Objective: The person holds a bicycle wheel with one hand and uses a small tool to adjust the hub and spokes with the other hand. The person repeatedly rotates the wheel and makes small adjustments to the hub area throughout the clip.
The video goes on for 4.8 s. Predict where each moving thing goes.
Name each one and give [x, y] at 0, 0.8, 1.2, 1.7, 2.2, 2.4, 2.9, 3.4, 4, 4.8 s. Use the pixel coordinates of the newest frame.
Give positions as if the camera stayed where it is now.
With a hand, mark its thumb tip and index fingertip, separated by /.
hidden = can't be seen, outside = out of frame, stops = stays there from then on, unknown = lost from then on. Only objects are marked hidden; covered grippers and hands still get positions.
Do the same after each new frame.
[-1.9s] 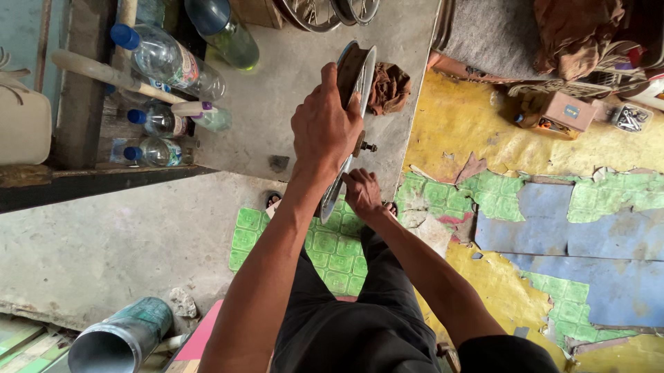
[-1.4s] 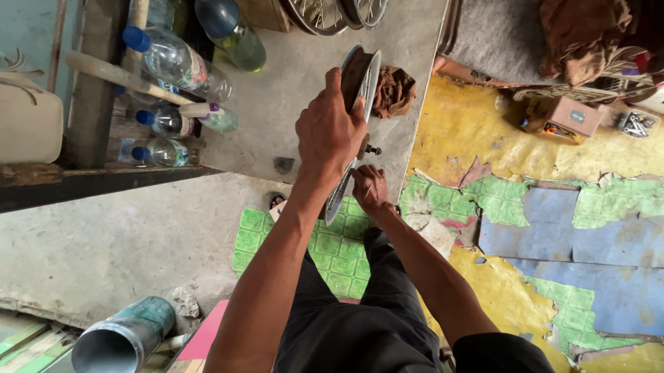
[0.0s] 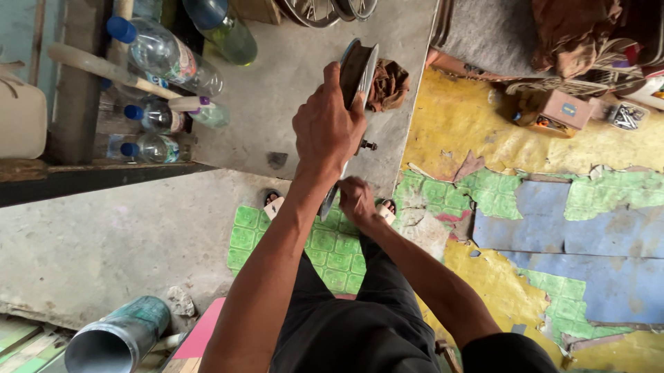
small spoked bicycle wheel: [344, 128] [345, 129] [347, 127] [344, 118] stops
small dark hand tool: hidden hidden hidden [348, 154] [347, 159] [346, 161] [344, 166] [341, 172] [350, 162] [345, 170]
left hand: [360, 94]/[336, 63] [359, 101]/[334, 69] [355, 120]/[329, 85] [353, 89]/[327, 43] [354, 89]/[328, 46] [349, 90]/[323, 47] [342, 86]/[314, 47] [341, 89]/[314, 50] [343, 93]/[315, 55] [349, 95]/[323, 52]
right hand: [343, 192]/[339, 187] [340, 197]/[332, 189] [344, 186]/[336, 178] [351, 157]/[342, 151] [350, 163]/[343, 157] [352, 159]/[344, 153] [351, 172]/[341, 162] [348, 176]/[338, 169] [355, 167]/[345, 160] [350, 176]/[342, 168]

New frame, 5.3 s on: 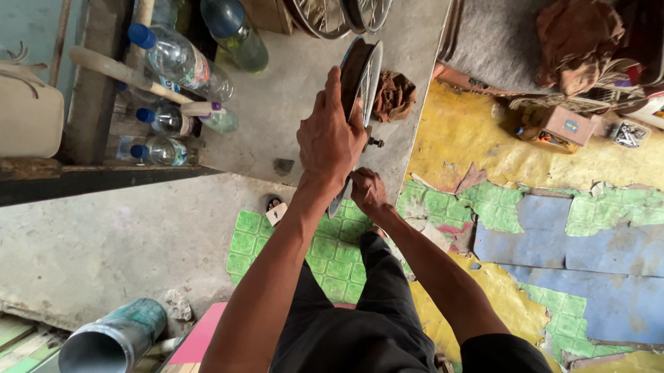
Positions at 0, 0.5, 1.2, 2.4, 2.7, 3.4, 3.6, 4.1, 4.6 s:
left hand: [358, 103]/[333, 63] [356, 106]/[329, 64] [362, 107]/[338, 66] [360, 111]/[334, 70] [363, 127]/[339, 87] [370, 114]/[344, 80] [372, 114]/[348, 80] [363, 108]/[339, 78] [363, 111]/[336, 83]
right hand: [356, 178]/[350, 175] [354, 187]/[347, 180] [349, 194]/[346, 193] [351, 192]/[346, 189] [352, 186]/[347, 184] [346, 173]/[343, 173] [346, 187]/[341, 182] [351, 183]/[345, 180] [356, 180]/[350, 175]

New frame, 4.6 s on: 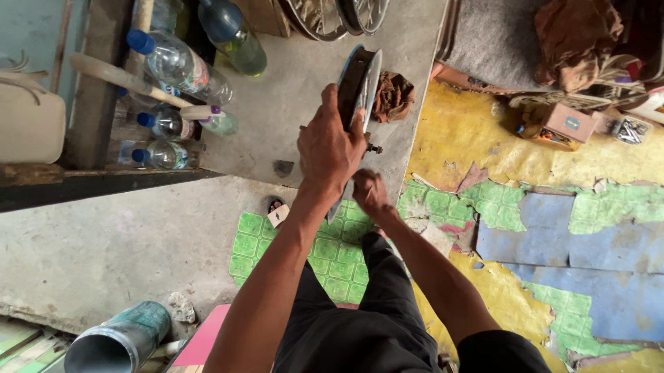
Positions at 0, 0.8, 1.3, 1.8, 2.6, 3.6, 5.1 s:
right hand: [356, 181]/[350, 176] [350, 188]/[345, 183] [350, 191]/[346, 188] [349, 189]/[349, 190] [354, 169]/[351, 165] [350, 167]/[350, 162] [354, 180]/[347, 176]

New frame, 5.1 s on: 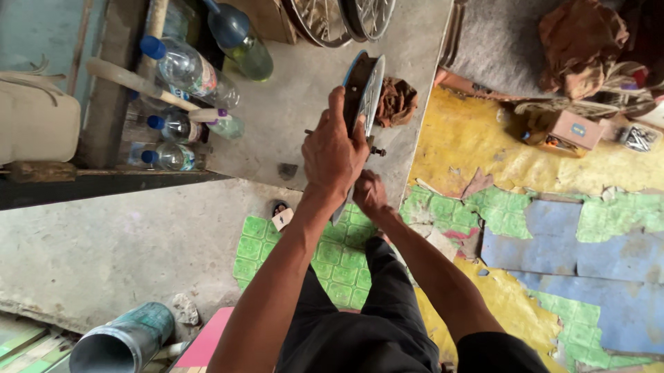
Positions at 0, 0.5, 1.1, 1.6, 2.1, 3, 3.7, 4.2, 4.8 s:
left hand: [361, 120]/[339, 85] [364, 119]/[343, 85] [365, 119]/[344, 83] [360, 115]/[339, 84] [360, 115]/[340, 83] [357, 130]/[335, 98] [384, 128]/[361, 104] [368, 118]/[344, 99] [364, 112]/[342, 104]
right hand: [357, 184]/[351, 180] [358, 188]/[350, 183] [358, 186]/[353, 182] [360, 183]/[352, 178] [355, 195]/[348, 189] [357, 173]/[355, 176] [355, 173]/[355, 165] [354, 194]/[350, 188] [357, 193]/[349, 185]

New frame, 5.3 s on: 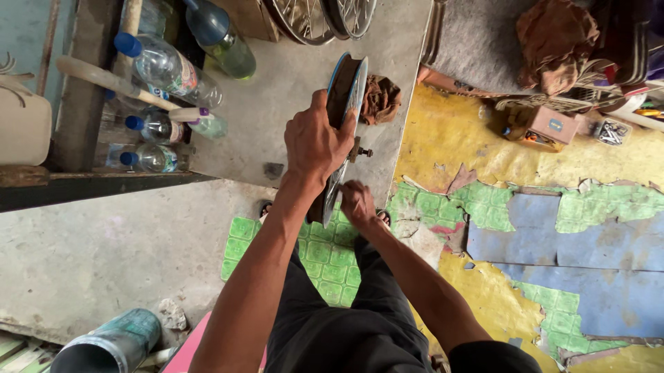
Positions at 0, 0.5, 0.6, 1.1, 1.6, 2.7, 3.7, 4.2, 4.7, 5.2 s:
small spoked bicycle wheel: [337, 140] [336, 139] [334, 139] [336, 138] [339, 137] [321, 142] [332, 140] [334, 142] [337, 143] [341, 146]
small dark hand tool: [341, 186] [342, 183] [341, 184] [339, 195] [337, 204] [335, 194] [323, 210] [326, 209] [331, 199] [335, 193]
left hand: [353, 113]/[332, 103] [348, 112]/[326, 100] [349, 112]/[325, 100] [352, 111]/[329, 100] [358, 111]/[335, 99] [323, 113]/[301, 100] [344, 112]/[322, 100] [346, 116]/[326, 103] [354, 122]/[331, 106] [358, 128]/[334, 105]
right hand: [345, 191]/[336, 183] [344, 190]/[337, 183] [344, 191]/[337, 183] [342, 198]/[333, 189] [341, 209]/[333, 200] [339, 197]/[331, 189] [333, 214]/[325, 207] [335, 214]/[326, 206] [336, 205]/[327, 198] [339, 202]/[331, 194]

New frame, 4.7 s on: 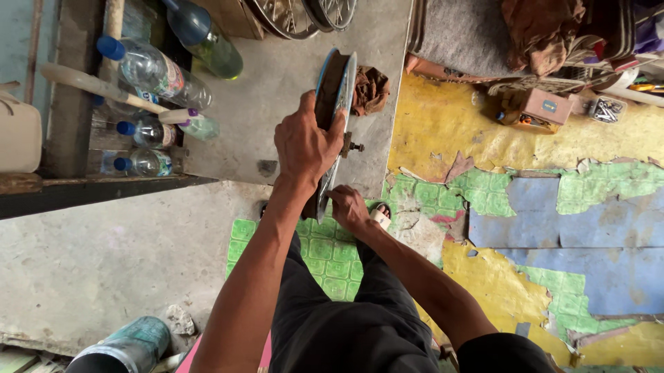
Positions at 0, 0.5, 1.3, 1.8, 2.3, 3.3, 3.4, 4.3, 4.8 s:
small dark hand tool: [328, 194] [332, 187] [332, 185] [333, 184] [331, 181] [334, 179] [333, 183] [338, 171] [338, 172]
left hand: [343, 113]/[319, 98] [347, 119]/[321, 97] [332, 137]/[302, 115] [346, 112]/[322, 88] [328, 108]/[304, 88] stops
right hand: [334, 199]/[324, 193] [337, 196]/[328, 189] [340, 157]/[338, 154] [334, 190]/[328, 185] [337, 185]/[327, 177] [340, 183]/[329, 175] [337, 188]/[327, 179] [339, 173]/[330, 166] [341, 176]/[331, 169]

